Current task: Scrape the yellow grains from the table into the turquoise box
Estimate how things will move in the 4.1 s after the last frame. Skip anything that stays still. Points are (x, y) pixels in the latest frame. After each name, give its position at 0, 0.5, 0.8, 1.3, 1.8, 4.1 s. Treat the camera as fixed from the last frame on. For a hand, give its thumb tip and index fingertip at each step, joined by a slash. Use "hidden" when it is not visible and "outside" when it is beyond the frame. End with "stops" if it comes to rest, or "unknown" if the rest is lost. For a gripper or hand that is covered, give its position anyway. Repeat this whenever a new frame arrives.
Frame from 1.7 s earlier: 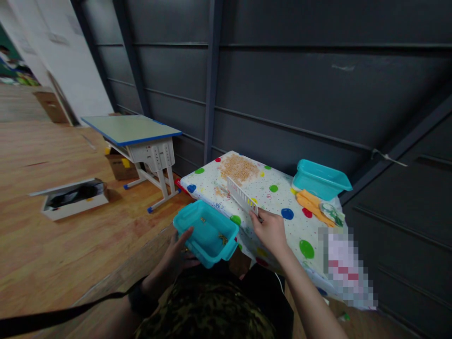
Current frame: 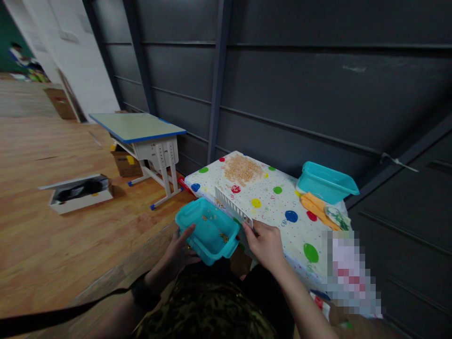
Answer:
white slotted plastic scraper: (233, 207) (231, 192) (229, 199) (232, 200) stops
right hand: (246, 220)/(243, 232) (241, 207)/(237, 211) (240, 213)/(236, 217) (243, 214)/(240, 218) (243, 215)/(239, 218) (242, 216)/(245, 230)

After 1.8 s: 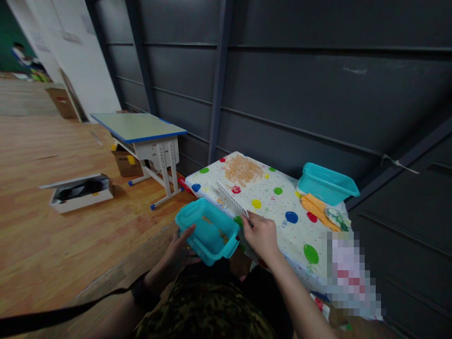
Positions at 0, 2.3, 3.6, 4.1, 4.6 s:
turquoise plastic box: (208, 230) (208, 231) (204, 237) (204, 239) (205, 241)
white slotted plastic scraper: (232, 201) (232, 204) (251, 188) (251, 180) (251, 175)
left hand: (196, 225)/(188, 224) (200, 222)/(190, 224) (196, 235)/(182, 227) unknown
right hand: (243, 216)/(239, 218) (243, 216)/(246, 231) (256, 200)/(258, 210) unknown

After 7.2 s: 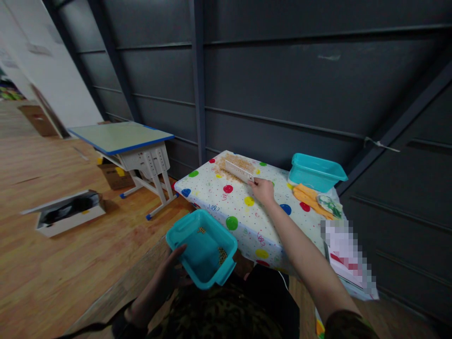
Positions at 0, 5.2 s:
white slotted plastic scraper: (239, 171) (236, 185)
right hand: (249, 181)/(247, 186) (245, 205)/(242, 204)

